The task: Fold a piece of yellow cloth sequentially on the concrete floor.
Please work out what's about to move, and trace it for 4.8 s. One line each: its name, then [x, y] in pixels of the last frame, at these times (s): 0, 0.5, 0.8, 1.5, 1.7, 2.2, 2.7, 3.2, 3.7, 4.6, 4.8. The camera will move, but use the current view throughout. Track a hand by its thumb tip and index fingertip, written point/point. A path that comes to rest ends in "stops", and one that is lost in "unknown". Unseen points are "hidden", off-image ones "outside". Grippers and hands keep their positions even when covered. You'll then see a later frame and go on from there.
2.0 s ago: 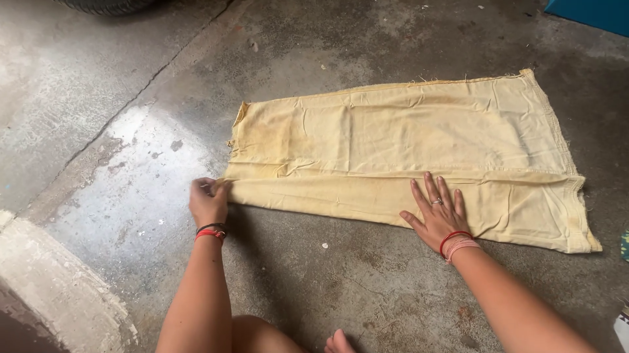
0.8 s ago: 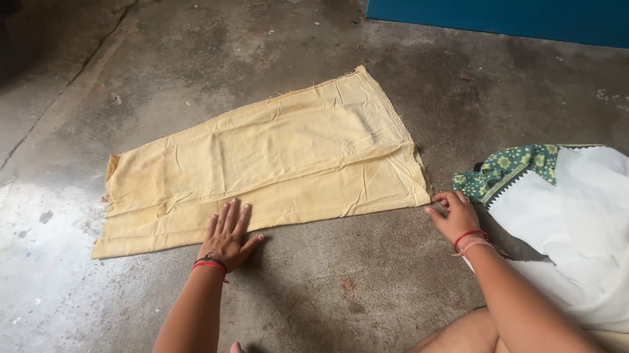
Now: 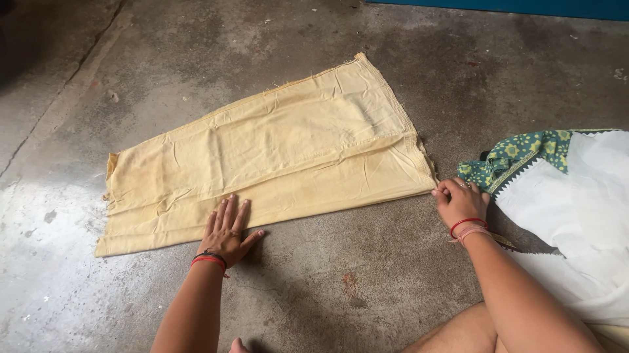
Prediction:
yellow cloth: [283, 159] [281, 160] [285, 158] [274, 159] [279, 153] [278, 154] [274, 156] [252, 178] stops
left hand: [262, 232]/[246, 199] [260, 232]/[244, 199] [307, 206]/[298, 180] [268, 206]/[258, 184] [303, 204]/[294, 179] [253, 222]/[240, 196] [150, 241]/[126, 225] [203, 223]/[177, 193] [220, 220]/[191, 170] [324, 155]/[312, 146] [284, 162]/[275, 151]
right hand: [434, 192]/[440, 195] [438, 193]/[444, 188] [342, 205]/[338, 180] [350, 189]/[358, 159] [308, 202]/[308, 176] [301, 202]/[302, 172] [266, 216]/[268, 184] [269, 202]/[268, 168] [276, 180]/[278, 128] [396, 109]/[396, 78] [365, 117]/[355, 83]

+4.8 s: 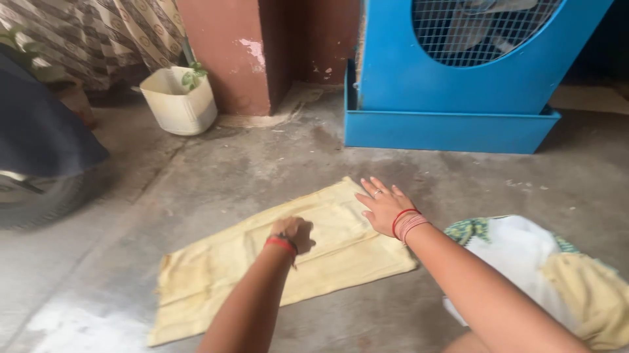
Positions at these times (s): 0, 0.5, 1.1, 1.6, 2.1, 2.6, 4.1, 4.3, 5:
yellow cloth: [280, 257] [280, 257] [286, 240] [287, 246] [286, 261] [288, 267] stops
left hand: [312, 243]/[305, 236] [271, 249]/[266, 246] [279, 205]/[270, 192] [275, 213]/[272, 210] [268, 246]/[274, 240] [256, 272]/[265, 263] [345, 254]/[339, 239] [345, 253]/[339, 237] [319, 237]/[313, 225]
right hand: [364, 211]/[357, 192] [337, 212]/[329, 198] [347, 189]/[333, 181] [340, 205]/[339, 200] [365, 228]/[348, 221] [382, 250]/[371, 250] [372, 226]/[381, 223] [373, 219]/[381, 230] [374, 211]/[379, 224]

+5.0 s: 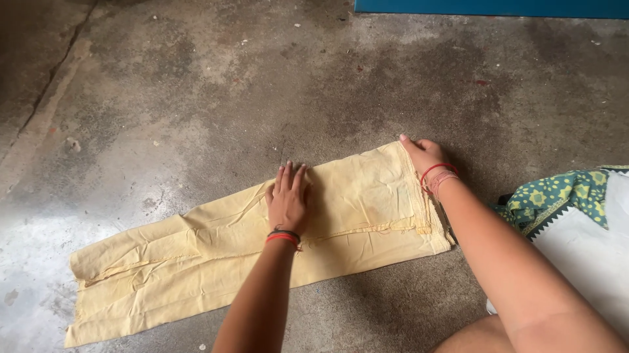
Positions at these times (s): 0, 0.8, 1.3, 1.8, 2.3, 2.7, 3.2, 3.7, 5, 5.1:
yellow cloth: [267, 242] [260, 250] [265, 255] [262, 253] [263, 250] [265, 251] [264, 248] [259, 248] [263, 253] [262, 253]
left hand: [312, 186]/[303, 165] [290, 259]/[300, 239] [299, 249]/[303, 239] [303, 248]/[302, 241] [301, 248]/[302, 241] [300, 249]/[304, 246] [376, 225]/[372, 203] [395, 251]/[394, 224] [281, 276]/[290, 269] [282, 276]/[290, 269]
right hand: [401, 137]/[406, 155] [410, 193]/[424, 195] [407, 220]/[429, 213] [408, 201]/[417, 203] [410, 188]/[405, 189] [398, 206]/[410, 197] [413, 208]/[406, 202] [402, 202]/[409, 195] [428, 228]/[424, 206] [428, 228]/[425, 205]

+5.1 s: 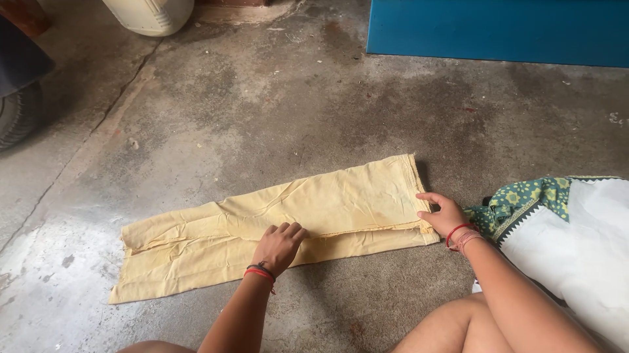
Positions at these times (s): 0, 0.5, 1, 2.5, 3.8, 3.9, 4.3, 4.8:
yellow cloth: [280, 225] [282, 228] [277, 232] [311, 227] [310, 232] [309, 233] stops
left hand: [295, 241]/[302, 237] [302, 246]/[308, 243] [344, 208]/[344, 192] [178, 247]/[163, 234] [150, 236]/[145, 243] [147, 236]/[141, 244] [128, 242]/[124, 251] [126, 250]/[114, 257]
right hand: [417, 213]/[415, 195] [423, 222]/[417, 203] [364, 198]/[359, 185] [301, 213]/[302, 191] stops

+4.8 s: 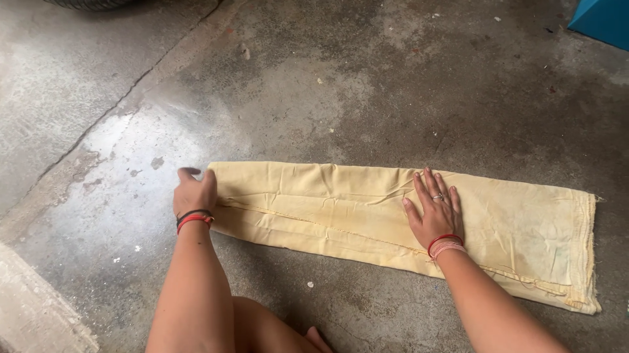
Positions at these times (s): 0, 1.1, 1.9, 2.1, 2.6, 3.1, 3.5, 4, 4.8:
yellow cloth: [401, 219] [403, 217] [401, 219] [401, 218] [398, 218] [395, 221] [387, 223] [375, 217] [399, 223]
left hand: [209, 173]/[194, 174] [217, 162]/[202, 159] [222, 165]/[202, 168] [225, 163]/[209, 164] [413, 205]/[393, 173] [414, 207]/[407, 177] [422, 203]/[410, 173] [427, 201]/[411, 171] [393, 200]/[385, 172]
right hand: [405, 201]/[417, 172] [404, 202]/[420, 171] [406, 202]/[421, 171] [405, 202]/[421, 170] [404, 199]/[417, 169] [425, 208]/[437, 178] [502, 216]/[526, 186] [531, 220]/[553, 197] [419, 210]/[421, 186]

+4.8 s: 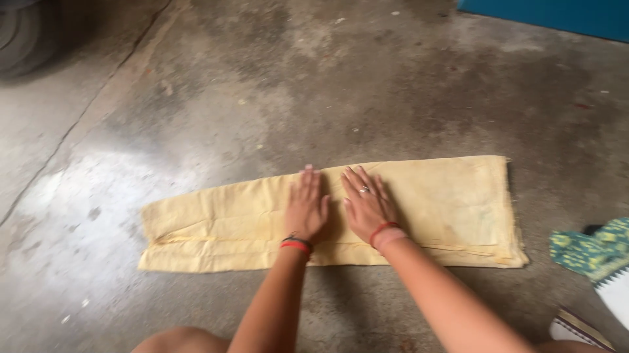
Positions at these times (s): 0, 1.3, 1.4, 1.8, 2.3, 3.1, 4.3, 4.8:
left hand: [326, 195]/[315, 170] [271, 194]/[255, 173] [254, 196]/[239, 172] [180, 202]/[164, 190] [160, 195]/[154, 198] [226, 181]/[222, 156] [162, 241]/[131, 239] [173, 227]/[164, 235]
right hand: [347, 200]/[346, 177] [326, 198]/[329, 168] [326, 197]/[328, 167] [297, 196]/[303, 166] [293, 197]/[298, 164] [292, 198]/[298, 164] [276, 228]/[278, 193] [269, 253]/[274, 218]

